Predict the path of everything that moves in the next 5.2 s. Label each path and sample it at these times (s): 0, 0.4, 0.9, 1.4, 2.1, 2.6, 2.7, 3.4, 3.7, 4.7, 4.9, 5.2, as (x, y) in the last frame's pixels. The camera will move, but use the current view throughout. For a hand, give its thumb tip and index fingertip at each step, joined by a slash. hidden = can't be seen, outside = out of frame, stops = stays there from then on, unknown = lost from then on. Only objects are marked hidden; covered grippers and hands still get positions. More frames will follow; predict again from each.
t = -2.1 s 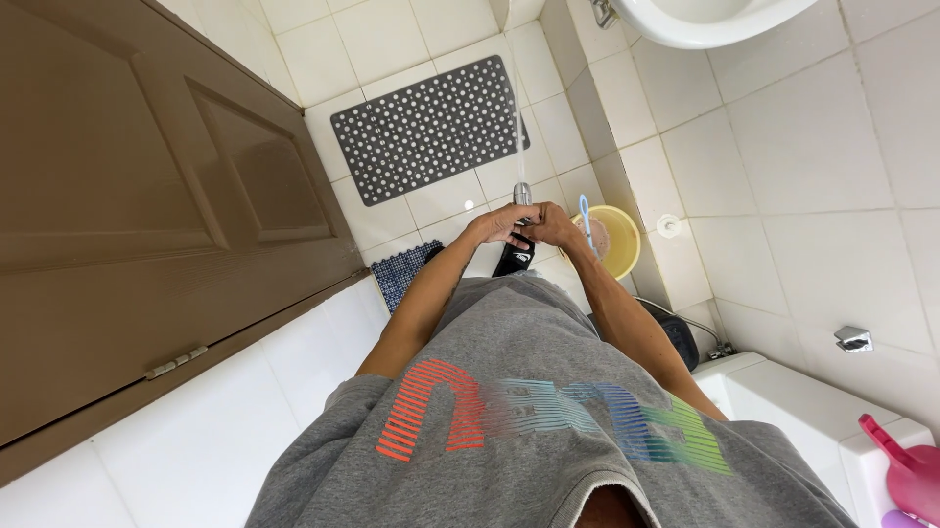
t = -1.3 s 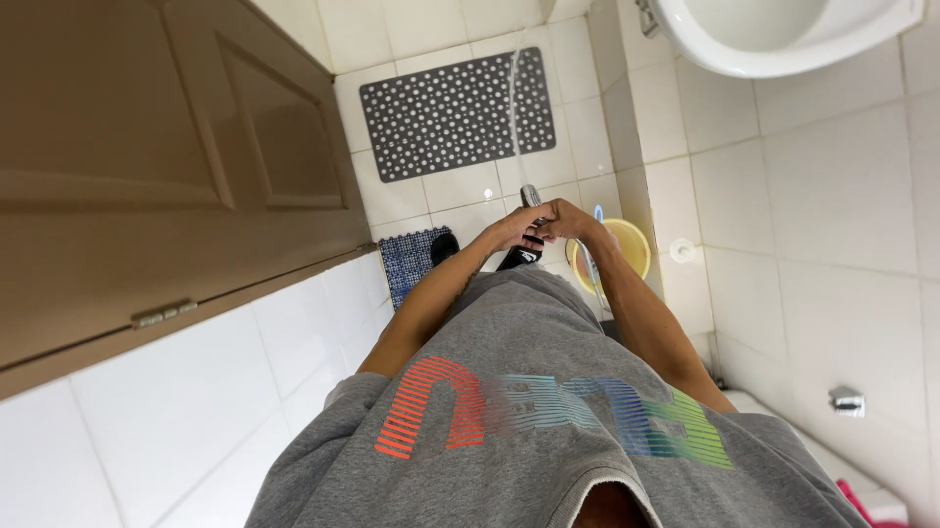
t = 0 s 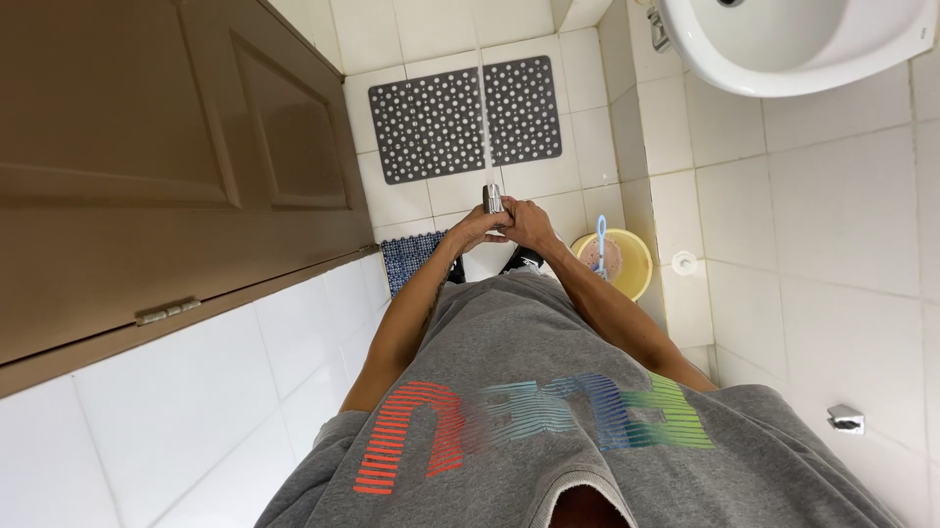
chrome handheld bidet sprayer: (492, 204) (477, 214) (465, 226) (479, 222) (514, 216) (485, 221) (482, 221) (476, 220) (475, 220) (510, 205) stops
left hand: (512, 223)/(514, 204) (497, 234)/(500, 209) (485, 244)/(486, 222) (498, 241)/(501, 225) (531, 234)/(536, 223) (508, 236)/(505, 215) (506, 237)/(503, 216) (494, 239)/(500, 231) (492, 237)/(499, 222) (527, 225)/(531, 205) (534, 225)/(538, 209) (535, 226)/(538, 210)
right hand: (498, 230)/(501, 205) (488, 236)/(486, 210) (478, 246)/(473, 227) (491, 247)/(485, 222) (518, 243)/(515, 214) (501, 240)/(499, 231) (499, 240)/(499, 235) (483, 248)/(483, 229) (483, 247)/(481, 221) (518, 233)/(520, 207) (521, 234)/(521, 201) (522, 236)/(522, 213)

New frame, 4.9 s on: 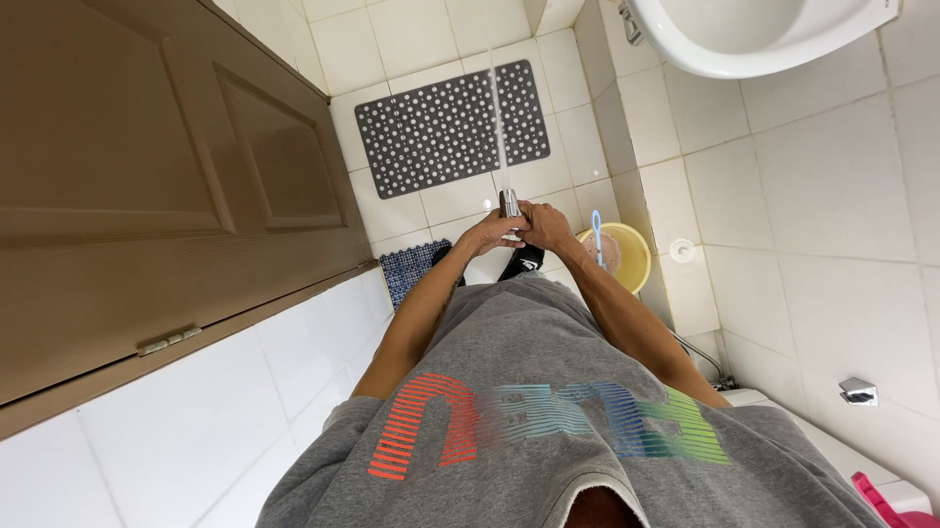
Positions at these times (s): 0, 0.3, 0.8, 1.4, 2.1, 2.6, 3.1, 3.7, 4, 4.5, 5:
chrome handheld bidet sprayer: (510, 208) (510, 210) (499, 222) (490, 231) (479, 242) (478, 245) (482, 240) (492, 223) (491, 220) (499, 229) (498, 218)
left hand: (530, 225)/(532, 209) (531, 226)/(532, 210) (521, 235)/(523, 227) (508, 250)/(513, 234) (493, 265)/(500, 247) (491, 269)/(498, 244) (497, 262)/(505, 241) (509, 244)/(514, 223) (512, 238)/(513, 216) (523, 240)/(519, 226) (526, 228)/(518, 213)
right hand: (518, 235)/(515, 202) (519, 238)/(517, 214) (517, 245)/(515, 238) (503, 257)/(493, 228) (483, 269)/(485, 236) (489, 267)/(486, 236) (487, 266)/(489, 236) (497, 248)/(498, 223) (501, 245)/(497, 220) (515, 250)/(505, 234) (506, 242)/(498, 221)

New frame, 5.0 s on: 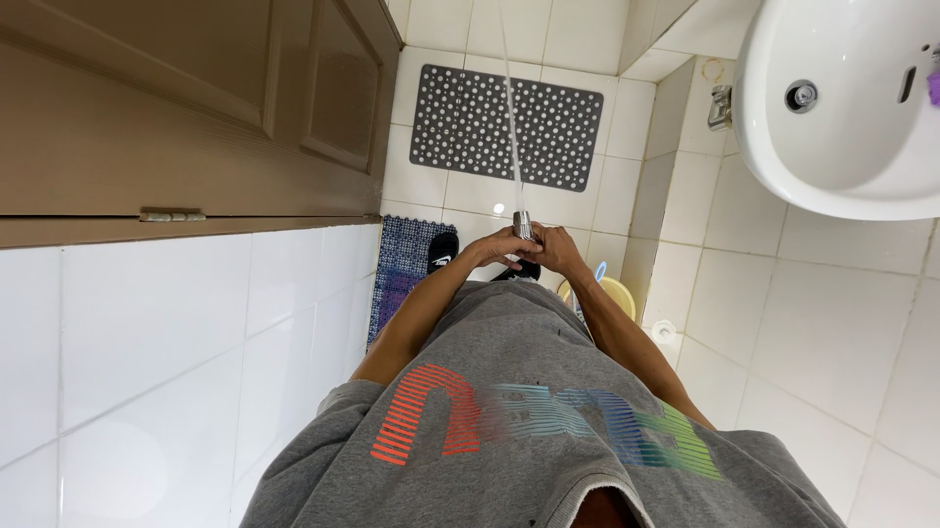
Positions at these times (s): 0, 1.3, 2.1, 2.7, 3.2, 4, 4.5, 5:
chrome handheld bidet sprayer: (521, 229) (531, 251) (513, 251) (521, 245) (526, 238) (533, 235) (530, 235) (528, 242)
left hand: (543, 250)/(541, 231) (547, 274)/(547, 259) (532, 267)/(532, 261) (536, 268)/(537, 255) (540, 260)/(542, 248) (545, 257)/(549, 251) (543, 257)/(547, 250) (539, 264)/(539, 263)
right hand: (520, 254)/(520, 231) (528, 274)/(534, 264) (514, 279)/(516, 267) (513, 271)/(524, 247) (516, 263)/(529, 238) (517, 257)/(533, 248) (517, 261)/(530, 243) (516, 265)/(528, 260)

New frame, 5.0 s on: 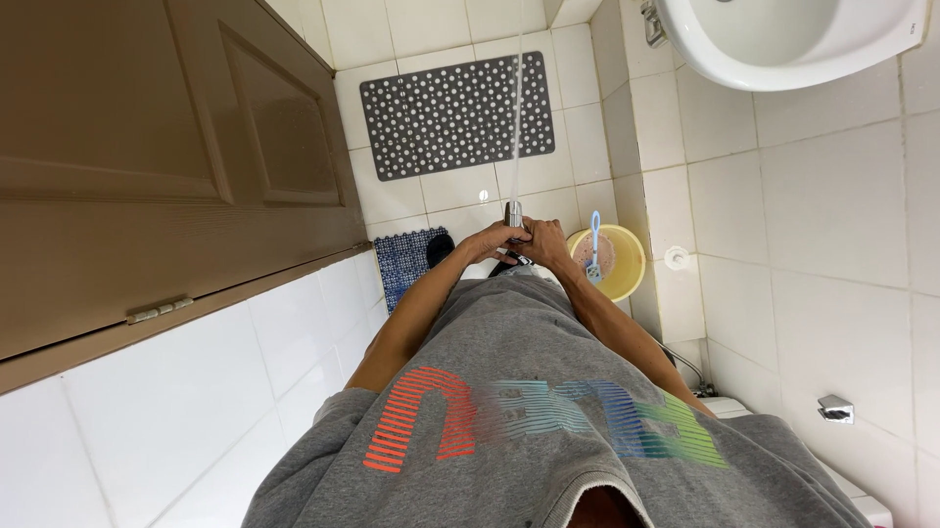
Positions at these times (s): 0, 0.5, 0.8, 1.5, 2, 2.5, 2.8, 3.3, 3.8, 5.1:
left hand: (531, 236)/(532, 235) (531, 237)/(530, 239) (534, 235)/(534, 233) (536, 234)/(536, 232) (539, 237)/(542, 218) (538, 236)/(543, 218) (537, 235)/(540, 217) (537, 236)/(537, 226) stops

